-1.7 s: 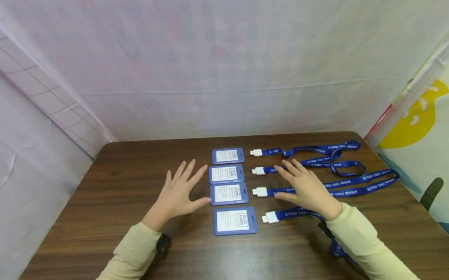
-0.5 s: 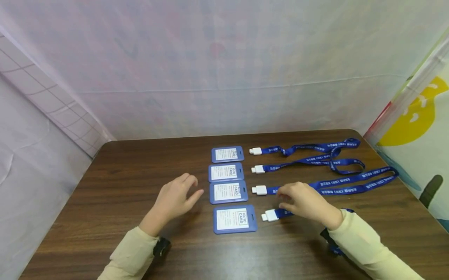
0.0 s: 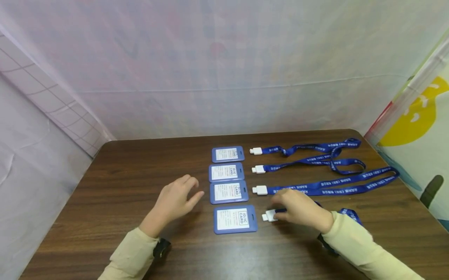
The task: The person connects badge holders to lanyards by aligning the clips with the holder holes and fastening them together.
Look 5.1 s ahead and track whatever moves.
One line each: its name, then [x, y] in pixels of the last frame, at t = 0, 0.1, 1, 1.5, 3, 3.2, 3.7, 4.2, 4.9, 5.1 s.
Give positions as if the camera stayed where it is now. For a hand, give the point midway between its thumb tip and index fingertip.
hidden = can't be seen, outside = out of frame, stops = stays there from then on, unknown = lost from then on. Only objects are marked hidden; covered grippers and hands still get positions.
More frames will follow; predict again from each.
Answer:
blue lanyard with white clip: [317, 205] [316, 205] [313, 204] [314, 203] [310, 203] [310, 202] [308, 202] stops
left hand: [198, 191] [199, 191] [210, 200] [221, 212] [219, 224] stops
right hand: [270, 211] [268, 214] [267, 217] [268, 217] [266, 216] [265, 216] [262, 216] stops

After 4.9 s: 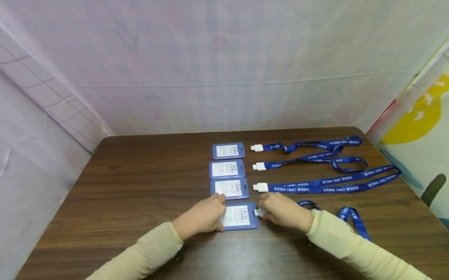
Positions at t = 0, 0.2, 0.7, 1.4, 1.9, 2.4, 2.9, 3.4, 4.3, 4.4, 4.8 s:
blue lanyard with white clip: [310, 204] [310, 204] [310, 207] [310, 205] [310, 205] [309, 204] [309, 204] [310, 204] [292, 211] stops
left hand: [219, 225] [219, 224] [219, 226] [219, 225] [219, 226] [220, 225] [219, 225] [220, 216] [216, 205] stops
right hand: [261, 214] [261, 214] [259, 214] [255, 212] [260, 213] [263, 214] [261, 214] [257, 212] [263, 201] [263, 200] [262, 192]

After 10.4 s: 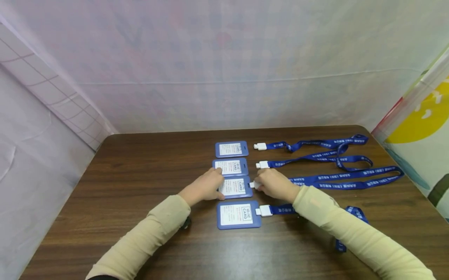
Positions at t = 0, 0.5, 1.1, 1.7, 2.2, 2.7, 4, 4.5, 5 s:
blue lanyard with white clip: [324, 182] [326, 180] [324, 179] [324, 180] [324, 180] [324, 180] [332, 189] [340, 188] [340, 188]
left hand: [220, 193] [220, 193] [221, 193] [220, 193] [220, 193] [220, 193] [218, 187] [215, 185] [213, 185]

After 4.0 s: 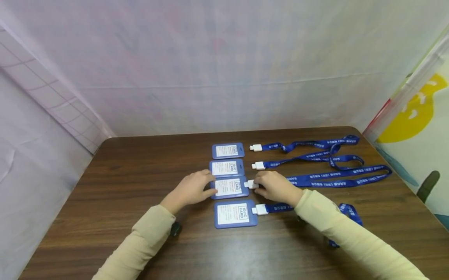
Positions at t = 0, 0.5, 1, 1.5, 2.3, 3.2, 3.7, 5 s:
left hand: [215, 187] [212, 185] [210, 185] [210, 184] [211, 184] [211, 176] [210, 166] [214, 171]
right hand: [253, 189] [255, 189] [256, 181] [255, 173] [257, 167] stops

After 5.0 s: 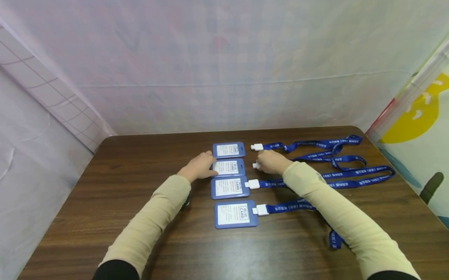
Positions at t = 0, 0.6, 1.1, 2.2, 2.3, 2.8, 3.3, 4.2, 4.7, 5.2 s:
right hand: [258, 168] [258, 167] [254, 165] [251, 166] [251, 165] [249, 165] [248, 165] [247, 165] stops

